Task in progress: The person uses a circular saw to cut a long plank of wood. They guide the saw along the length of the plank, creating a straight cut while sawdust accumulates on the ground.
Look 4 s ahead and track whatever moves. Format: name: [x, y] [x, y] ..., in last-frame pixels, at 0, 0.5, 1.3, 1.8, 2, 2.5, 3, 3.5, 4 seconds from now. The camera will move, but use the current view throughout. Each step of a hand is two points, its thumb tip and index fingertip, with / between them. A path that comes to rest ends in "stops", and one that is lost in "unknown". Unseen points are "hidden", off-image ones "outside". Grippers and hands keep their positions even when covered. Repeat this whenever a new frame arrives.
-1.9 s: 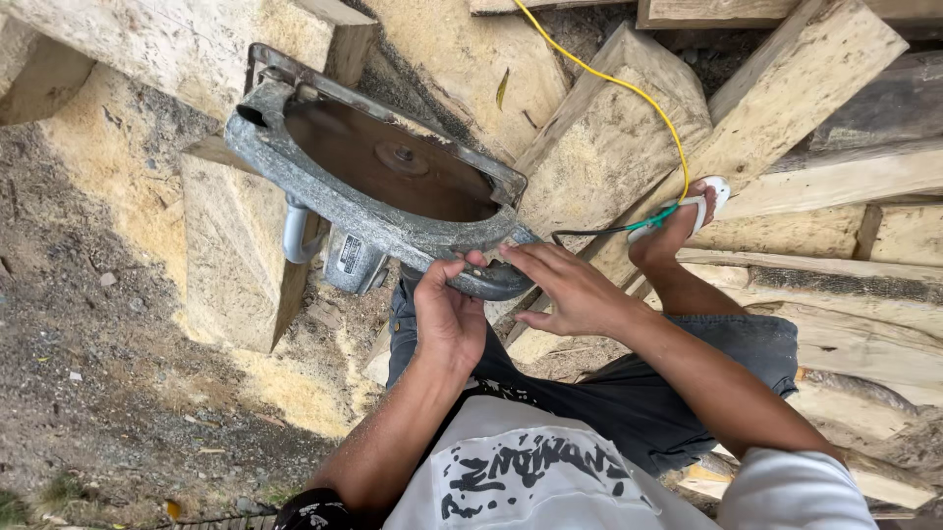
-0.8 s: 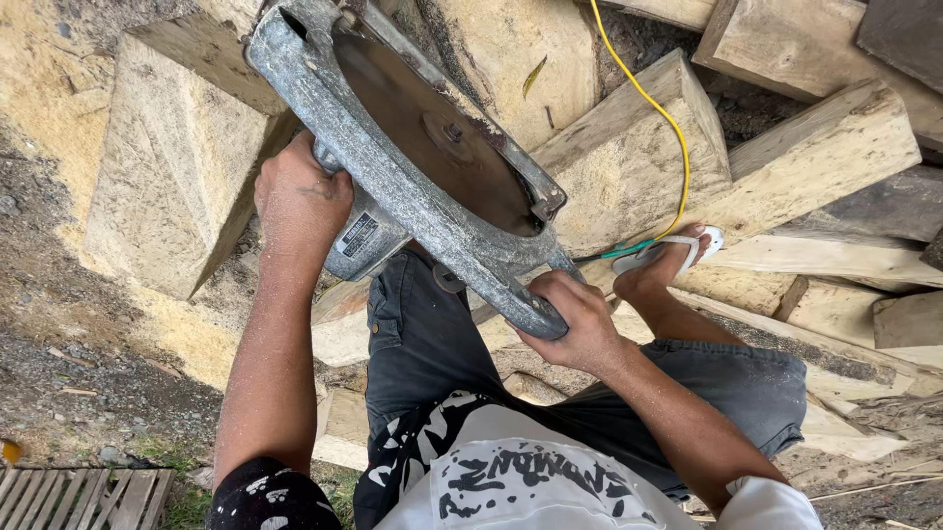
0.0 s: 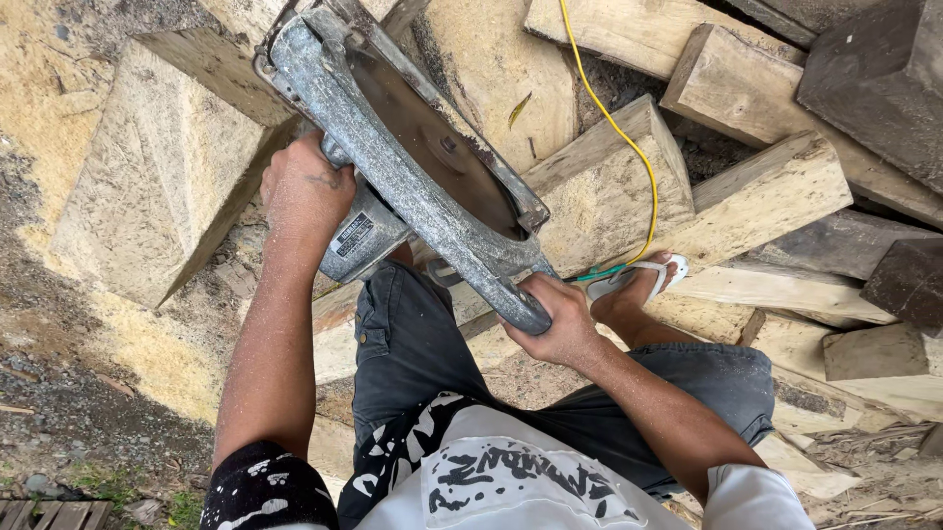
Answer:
left hand: [349, 170]/[332, 148] [348, 171]/[331, 153] [350, 166]/[331, 151] [351, 166]/[329, 143] [352, 167]/[330, 150] [344, 163]/[324, 146] [342, 158]/[324, 142] [344, 157]/[328, 139] [333, 146]/[316, 157]
right hand: [504, 318]/[516, 299] [503, 318]/[516, 295] [500, 314]/[514, 296] [502, 310]/[514, 294] [497, 311]/[513, 294] [483, 310]/[500, 291] [483, 307]/[502, 293] [481, 306]/[494, 287] [475, 307]/[496, 285]

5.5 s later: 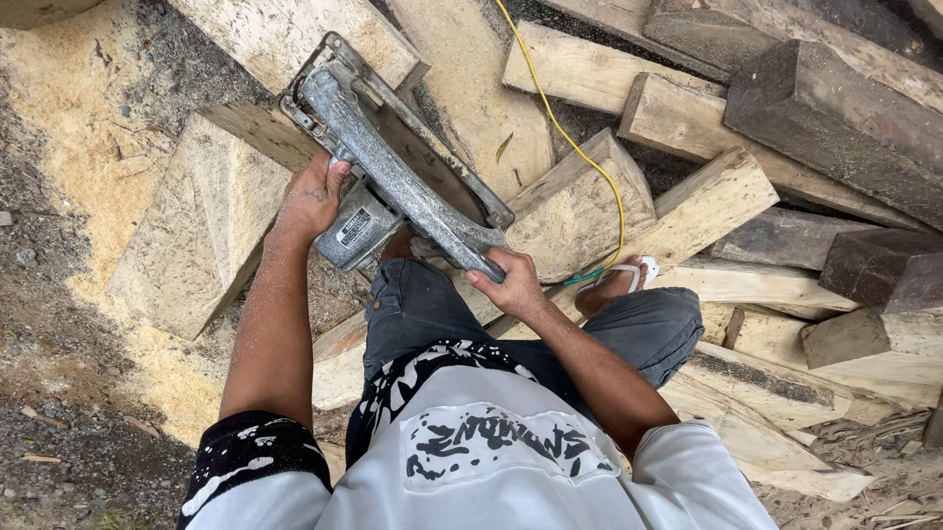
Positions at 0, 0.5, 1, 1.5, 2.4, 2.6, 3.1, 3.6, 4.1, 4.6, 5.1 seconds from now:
gray metal circular saw: [392, 168] [392, 165] [390, 162] [385, 160] [394, 155] [392, 158] [385, 162] [393, 157] [390, 153] [391, 150] [387, 145]
left hand: [347, 159]/[334, 170] [345, 156]/[330, 166] [341, 156]/[329, 161] [339, 153]/[326, 158] [334, 148]/[322, 162] [331, 143]/[322, 158] [332, 141]/[318, 153] [324, 132]/[319, 146] [327, 130]/[318, 135] stops
right hand: [467, 275]/[483, 271] [465, 274]/[482, 270] [462, 273]/[480, 268] [462, 271]/[480, 262] [457, 266]/[474, 257] [454, 261]/[472, 256] [453, 258]/[473, 258] [450, 254]/[464, 253] [447, 253]/[459, 244] stops

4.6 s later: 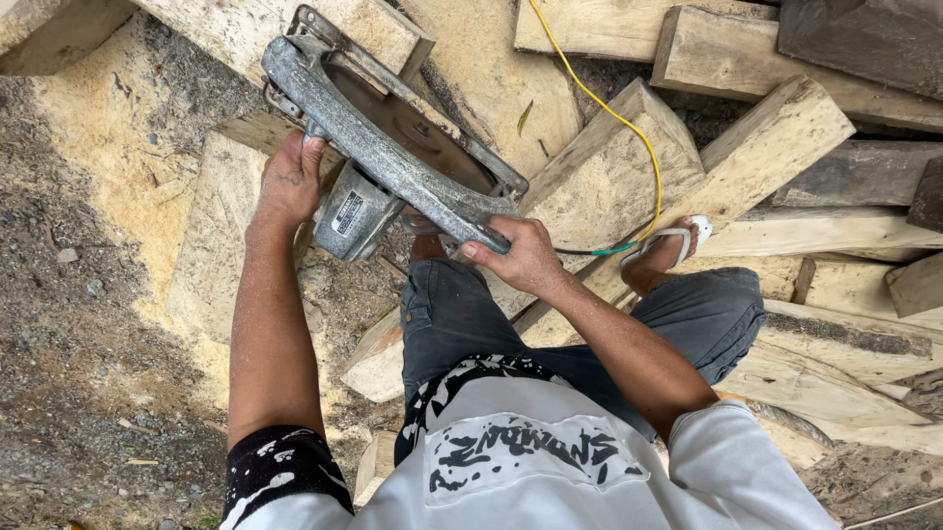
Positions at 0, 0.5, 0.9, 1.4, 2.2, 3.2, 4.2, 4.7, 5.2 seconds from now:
gray metal circular saw: [390, 147] [386, 142] [388, 145] [387, 148] [383, 150] [384, 153] [372, 161] [372, 154] [368, 151]
left hand: [319, 135]/[317, 145] [315, 133]/[312, 147] [318, 132]/[310, 150] [316, 144]/[308, 157] [307, 146]/[303, 164] [311, 150]/[304, 162] [313, 141]/[308, 159] [299, 141]/[297, 159] [298, 142]/[299, 154]

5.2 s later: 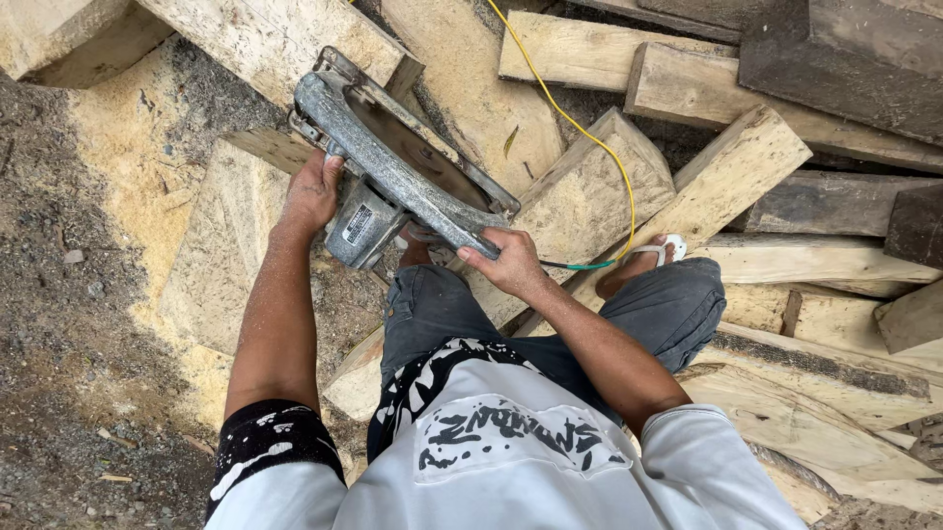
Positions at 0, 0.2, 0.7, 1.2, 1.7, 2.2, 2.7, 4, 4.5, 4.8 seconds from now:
gray metal circular saw: [395, 165] [397, 165] [395, 163] [395, 159] [392, 157] [393, 155] [391, 154] [388, 151] stops

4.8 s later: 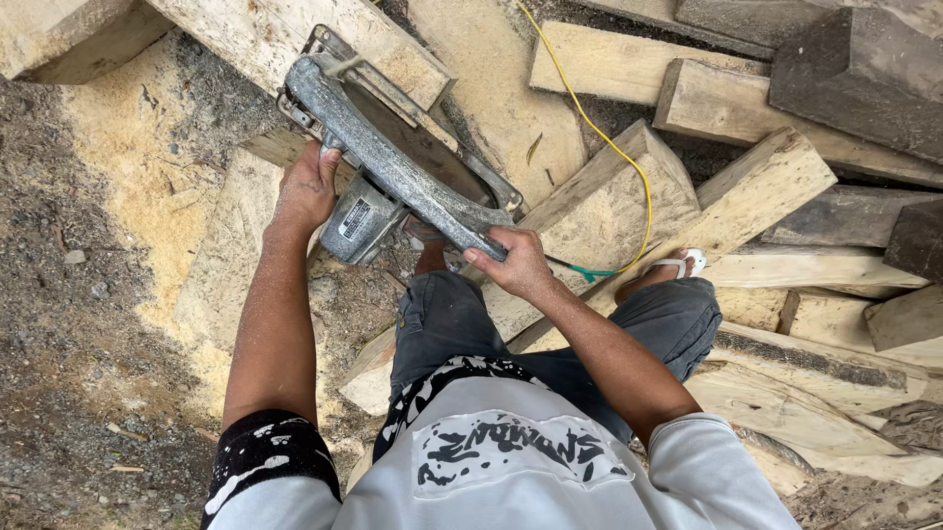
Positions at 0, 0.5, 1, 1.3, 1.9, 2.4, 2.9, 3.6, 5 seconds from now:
gray metal circular saw: [393, 155] [391, 154] [390, 153] [390, 153] [391, 154] [390, 150] [388, 148] [373, 137] [374, 138]
left hand: [336, 146]/[329, 156] [334, 146]/[326, 161] [332, 145]/[324, 158] [331, 144]/[322, 158] [330, 145]/[321, 157] [329, 141]/[319, 155] [325, 138]/[317, 150] [317, 135]/[313, 140] [308, 127]/[301, 136]
right hand: [466, 255]/[482, 248] [466, 255]/[481, 248] [465, 253]/[479, 241] [463, 252]/[478, 243] [461, 253]/[478, 243] [460, 253]/[475, 241] [457, 249]/[473, 239] [451, 246]/[467, 228] [435, 241]/[459, 222]

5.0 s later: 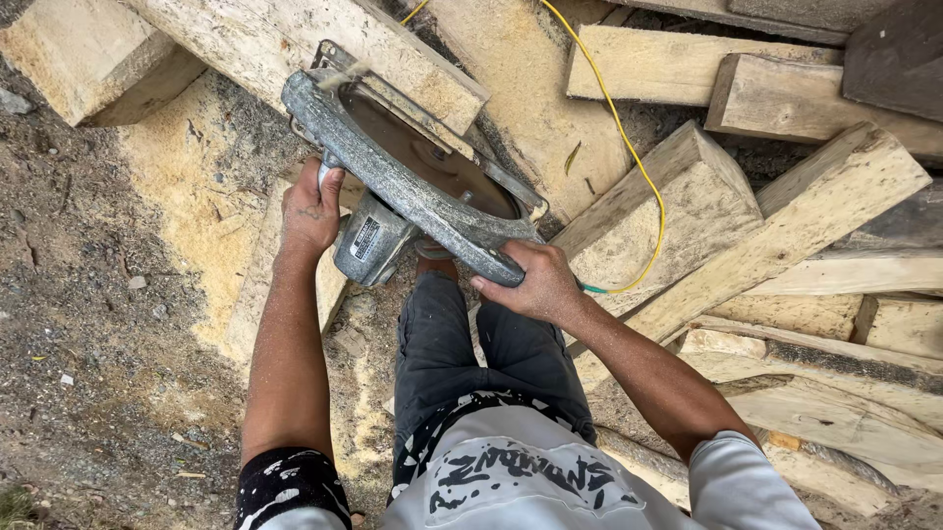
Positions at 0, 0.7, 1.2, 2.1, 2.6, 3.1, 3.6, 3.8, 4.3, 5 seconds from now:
gray metal circular saw: [408, 175] [407, 173] [407, 172] [401, 172] [396, 169] [395, 168] stops

